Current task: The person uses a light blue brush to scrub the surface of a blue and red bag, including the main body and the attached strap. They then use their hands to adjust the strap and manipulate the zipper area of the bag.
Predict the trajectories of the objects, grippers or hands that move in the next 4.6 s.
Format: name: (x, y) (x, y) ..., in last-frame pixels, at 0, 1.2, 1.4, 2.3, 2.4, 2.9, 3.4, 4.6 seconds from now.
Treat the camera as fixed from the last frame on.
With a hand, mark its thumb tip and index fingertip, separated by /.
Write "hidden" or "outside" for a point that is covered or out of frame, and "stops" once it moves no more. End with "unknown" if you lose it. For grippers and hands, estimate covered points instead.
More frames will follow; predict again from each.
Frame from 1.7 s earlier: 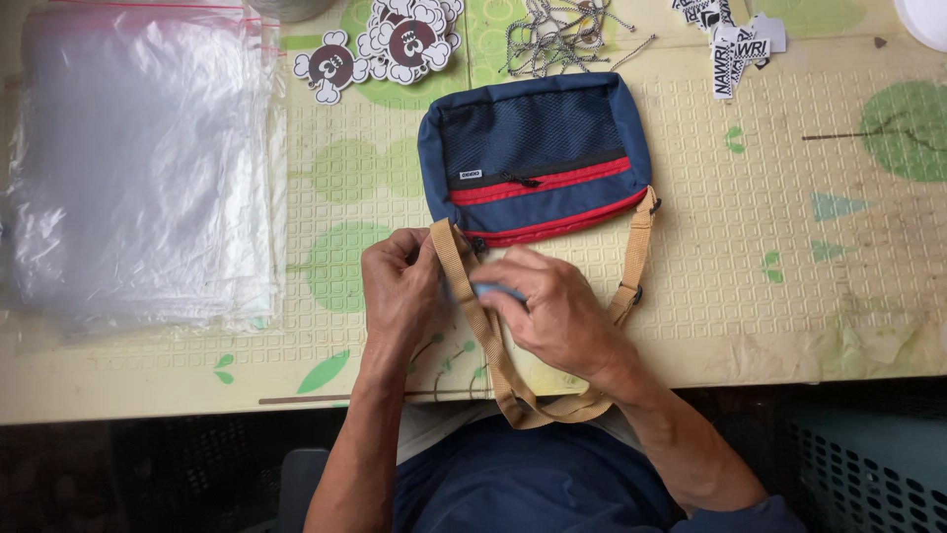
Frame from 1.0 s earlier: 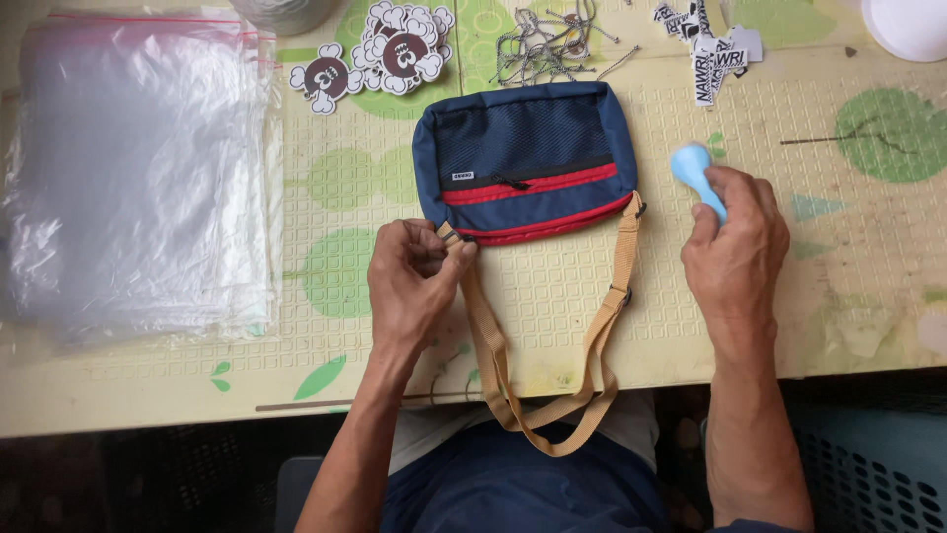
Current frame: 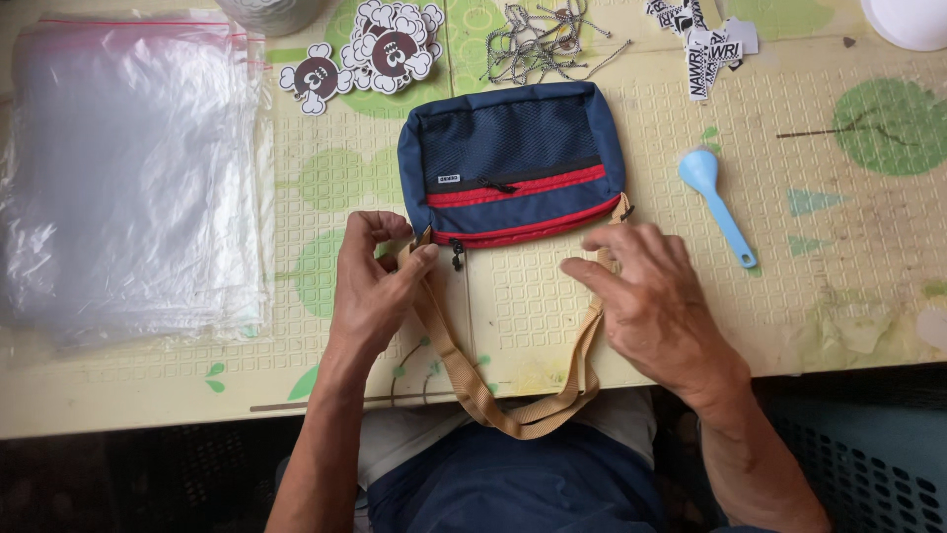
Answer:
navy and red bag with tan strap: (512, 164) (498, 159) (494, 160) (496, 162) (499, 165) (497, 163) (497, 160) (507, 201)
left hand: (427, 247)/(401, 229) (391, 232)/(374, 232) (391, 229)/(377, 229) (496, 260)/(501, 243) (494, 258)/(500, 242) (497, 258)/(501, 257) (485, 242)/(496, 225) (507, 297)/(521, 289)
right hand: (613, 275)/(562, 272) (493, 382)/(513, 399) (558, 352)/(549, 342) (544, 251)/(535, 261) (566, 249)/(552, 258) (543, 248)/(538, 247) (538, 267)/(534, 273) (547, 265)/(556, 266)

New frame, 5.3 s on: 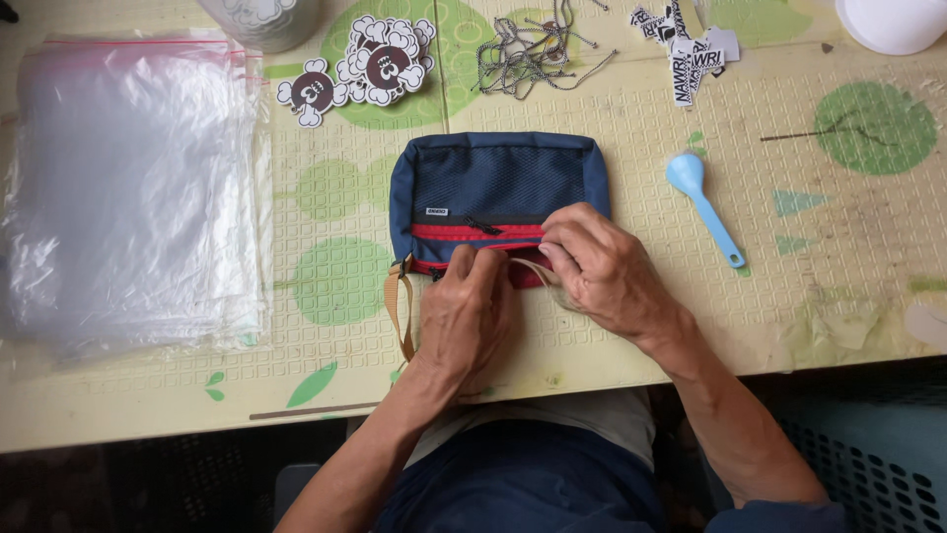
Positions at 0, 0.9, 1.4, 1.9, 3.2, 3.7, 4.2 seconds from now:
left hand: (499, 276)/(501, 268) (488, 259)/(492, 250) (491, 261)/(490, 254) (492, 253)/(494, 244) (487, 249)/(484, 242) stops
right hand: (543, 240)/(546, 245) (551, 273)/(541, 282) (552, 238)/(542, 211) (556, 243)/(540, 223) (540, 237)/(537, 220) (547, 244)/(541, 217) (533, 281)/(539, 271)

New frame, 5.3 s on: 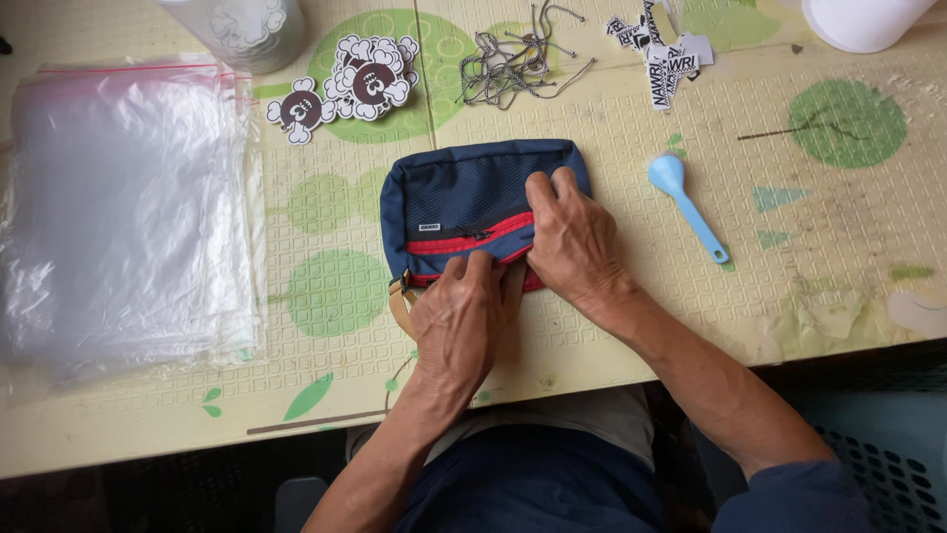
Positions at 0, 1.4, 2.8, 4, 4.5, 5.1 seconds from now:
navy and red bag with tan strap: (487, 216) (483, 204) stops
left hand: (495, 269)/(487, 276) (435, 246)/(439, 245) (409, 274)/(425, 268) (407, 268)/(423, 269) (401, 271)/(422, 270) (431, 280)/(425, 269)
right hand: (549, 227)/(539, 203) (551, 262)/(514, 264) (483, 267)/(487, 267) (542, 256)/(535, 254) (562, 273)/(554, 268) (578, 241)/(571, 243)

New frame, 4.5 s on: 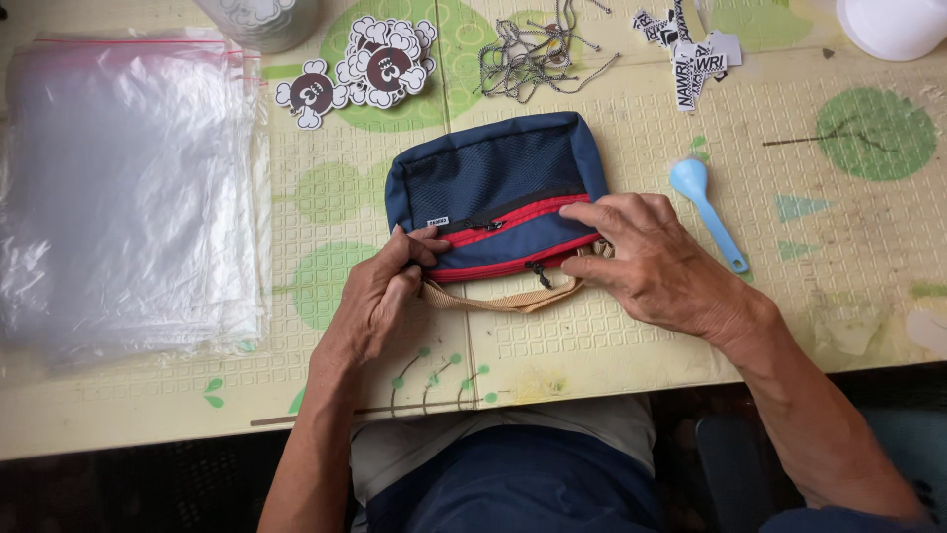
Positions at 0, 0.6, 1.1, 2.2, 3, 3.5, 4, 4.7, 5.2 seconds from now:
left hand: (414, 269)/(435, 268) (444, 279)/(437, 266) (446, 257)/(427, 261) (552, 225)/(557, 221) (548, 246)/(552, 219) (573, 267)/(562, 255) (578, 247)/(573, 236) (578, 248)/(571, 223) (585, 253)/(589, 215)
right hand: (580, 278)/(571, 272) (597, 245)/(590, 247) (585, 264)/(583, 256) (581, 240)/(589, 237) (588, 233)/(604, 236) (591, 229)/(604, 235) (588, 240)/(605, 240) (584, 249)/(595, 234) (584, 248)/(592, 200)

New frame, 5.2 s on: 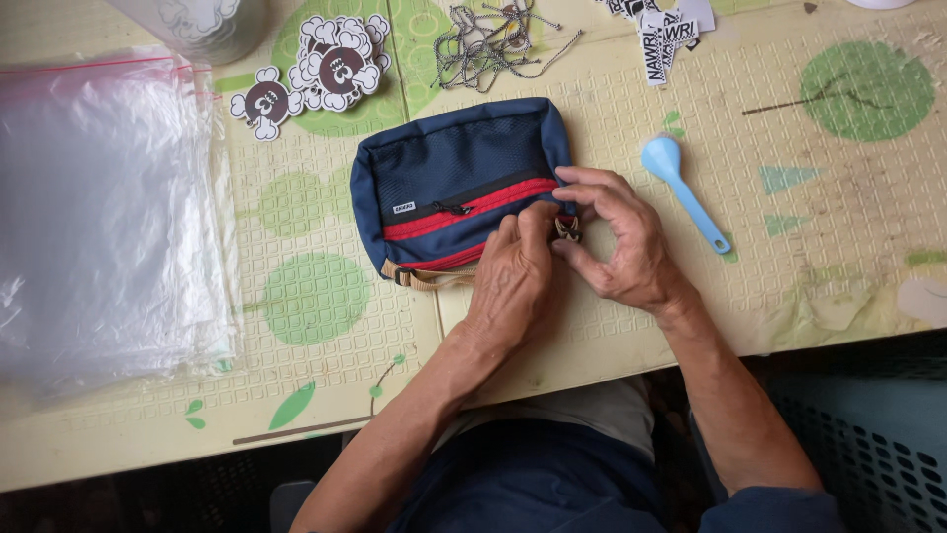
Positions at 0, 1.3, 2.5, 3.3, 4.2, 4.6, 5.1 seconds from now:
left hand: (554, 247)/(555, 208) (470, 272)/(459, 239) (457, 267)/(451, 243) (532, 273)/(510, 262) (510, 269)/(525, 268) (522, 274)/(524, 268) (536, 251)/(522, 264)
right hand: (549, 244)/(553, 193) (495, 250)/(525, 254) (550, 250)/(551, 240) (549, 236)/(551, 227) (555, 244)/(552, 222) (557, 245)/(552, 221) (554, 253)/(550, 232)

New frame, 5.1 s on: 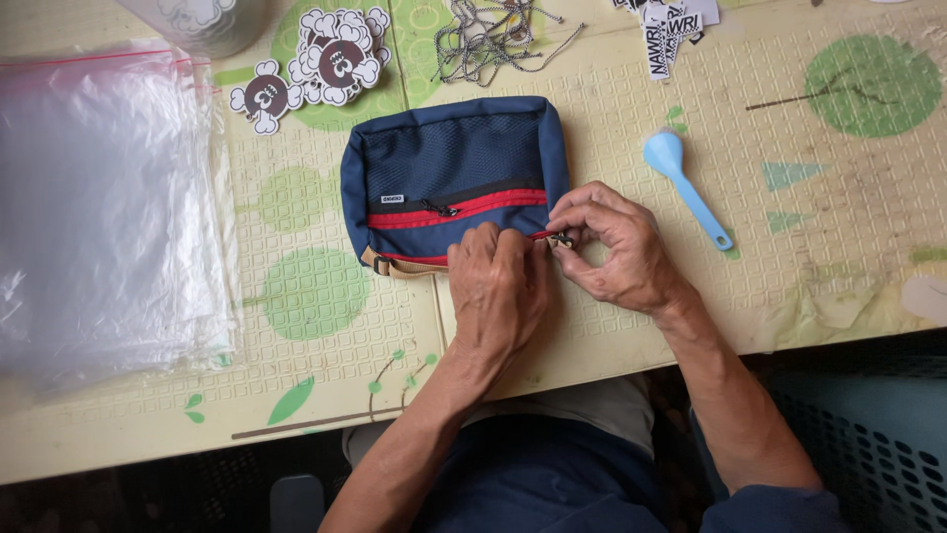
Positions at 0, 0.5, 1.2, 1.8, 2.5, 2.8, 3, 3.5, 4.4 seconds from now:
left hand: (537, 246)/(523, 259) (523, 238)/(517, 258) (537, 254)/(543, 244) (445, 279)/(425, 260) (445, 279)/(421, 259) (451, 285)/(421, 259) (447, 278)/(419, 257) (458, 241)/(444, 202) (466, 130)/(477, 139)
right hand: (555, 249)/(551, 227) (550, 254)/(548, 234) (546, 251)/(548, 226) (539, 257)/(533, 235) (502, 270)/(509, 265) (506, 280)/(523, 256) (501, 277)/(537, 257) (495, 226)/(496, 192) (550, 65)/(546, 53)

